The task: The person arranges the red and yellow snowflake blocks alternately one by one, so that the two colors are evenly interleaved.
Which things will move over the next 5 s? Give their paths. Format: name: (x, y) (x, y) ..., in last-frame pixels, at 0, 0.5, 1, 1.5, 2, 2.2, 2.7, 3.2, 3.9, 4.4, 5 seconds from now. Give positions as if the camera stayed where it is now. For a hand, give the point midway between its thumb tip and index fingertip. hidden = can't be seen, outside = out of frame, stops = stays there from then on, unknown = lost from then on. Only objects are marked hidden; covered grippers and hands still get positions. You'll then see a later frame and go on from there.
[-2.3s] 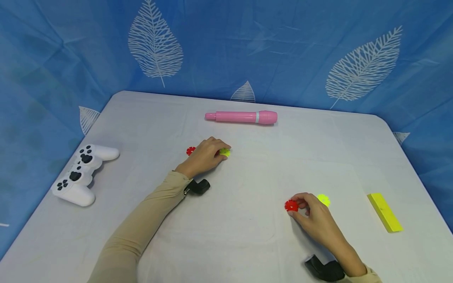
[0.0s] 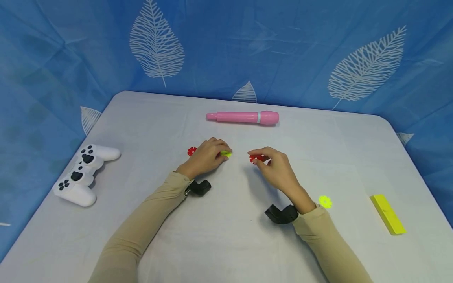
red snowflake block: (257, 159) (247, 148) (239, 151) (238, 152) stops
left hand: (231, 155) (231, 156) (231, 156) (231, 155) (236, 154) (238, 154) (242, 155) stops
right hand: (255, 157) (246, 146) (239, 149) (236, 152) (241, 150) (245, 155) (259, 170) (289, 180) (327, 197) (327, 201) (327, 203)

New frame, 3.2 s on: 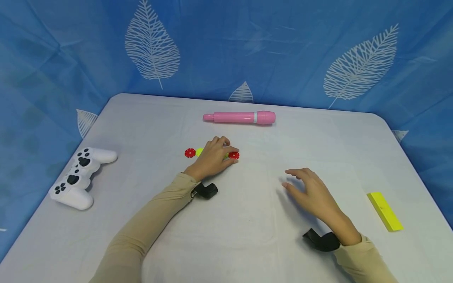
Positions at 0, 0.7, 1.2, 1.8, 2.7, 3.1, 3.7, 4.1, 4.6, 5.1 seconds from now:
yellow snowflake block: (322, 200) (322, 200) (322, 200) (323, 199) (326, 201) (326, 202) (318, 207) (299, 202) (270, 177) (252, 158)
right hand: (286, 180) (323, 195) (324, 200) (324, 201) (322, 200) (321, 205) (313, 209) (295, 204) (271, 177) (253, 157)

